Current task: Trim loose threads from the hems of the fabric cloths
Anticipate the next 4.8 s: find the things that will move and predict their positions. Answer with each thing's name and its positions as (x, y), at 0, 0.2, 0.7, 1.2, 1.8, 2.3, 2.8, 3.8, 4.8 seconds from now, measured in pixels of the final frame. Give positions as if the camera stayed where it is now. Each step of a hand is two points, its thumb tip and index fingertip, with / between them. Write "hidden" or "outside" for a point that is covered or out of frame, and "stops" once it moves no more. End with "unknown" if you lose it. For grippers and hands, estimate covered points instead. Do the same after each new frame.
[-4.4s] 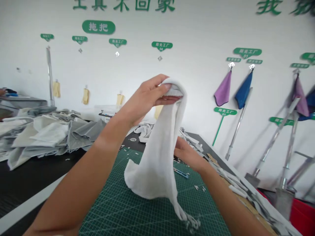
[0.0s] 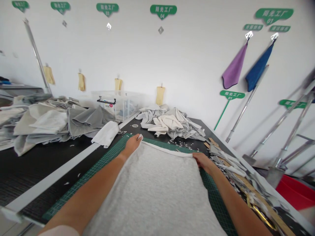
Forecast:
light gray hemmed cloth: (157, 193) (159, 194) (158, 194) (158, 196) (155, 196) (149, 188) (141, 196) stops
blue thread snips: hidden hidden hidden (184, 156) (189, 149) (155, 135) (151, 144) (146, 144) (147, 144)

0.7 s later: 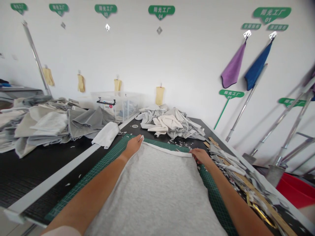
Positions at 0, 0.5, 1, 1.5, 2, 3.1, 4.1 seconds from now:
light gray hemmed cloth: (158, 193) (158, 195) (156, 195) (150, 187) (142, 195) stops
blue thread snips: hidden (184, 155) (189, 148) (154, 135) (151, 143) (146, 144) (147, 144)
right hand: (191, 151)/(191, 154) (187, 155)/(187, 156) (190, 149)/(190, 150) (155, 136)/(156, 137) (151, 141)/(153, 143) (150, 141)/(149, 147) (150, 142)/(150, 147)

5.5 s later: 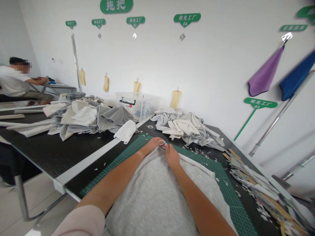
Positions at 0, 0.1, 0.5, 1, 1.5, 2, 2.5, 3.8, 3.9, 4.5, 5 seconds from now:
light gray hemmed cloth: (160, 195) (160, 196) (160, 196) (160, 196) (162, 196) (169, 194) (175, 197) (179, 205) stops
blue thread snips: (164, 146) (164, 146) (164, 146) (165, 146) (172, 141) (197, 147) (221, 170) (224, 174) (223, 175) (229, 175) (224, 176)
left hand: (164, 142)/(164, 143) (164, 142)/(165, 144) (164, 142)/(164, 144) (164, 142)/(164, 144) (161, 139)/(161, 140) (150, 137)/(150, 135) (204, 163)/(204, 159) (212, 169)/(213, 166) (213, 169)/(213, 168) (213, 170)/(214, 167) (214, 167)/(212, 172)
right hand: (167, 145)/(167, 149) (167, 145)/(167, 149) (167, 145)/(167, 149) (167, 145)/(167, 149) (173, 142)/(169, 147) (197, 146)/(197, 155) (215, 170)/(219, 172) (218, 173)/(218, 170) (219, 173)/(218, 169) (223, 171)/(220, 174) (220, 174)/(216, 170)

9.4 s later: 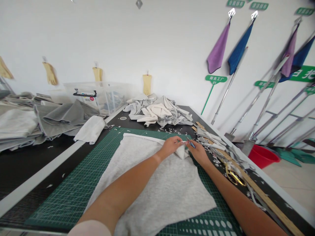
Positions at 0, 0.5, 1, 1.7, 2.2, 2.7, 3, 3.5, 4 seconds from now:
blue thread snips: (191, 144) (191, 144) (190, 144) (189, 146) (188, 144) (187, 139) (186, 140) (184, 141) (183, 142)
left hand: (184, 142)/(182, 143) (184, 143)/(183, 143) (182, 142)/(182, 143) (182, 142)/(183, 143) (181, 141)/(182, 142) (181, 139)/(182, 140) (182, 140)/(182, 140) (180, 137)/(181, 139) (181, 139)/(182, 140)

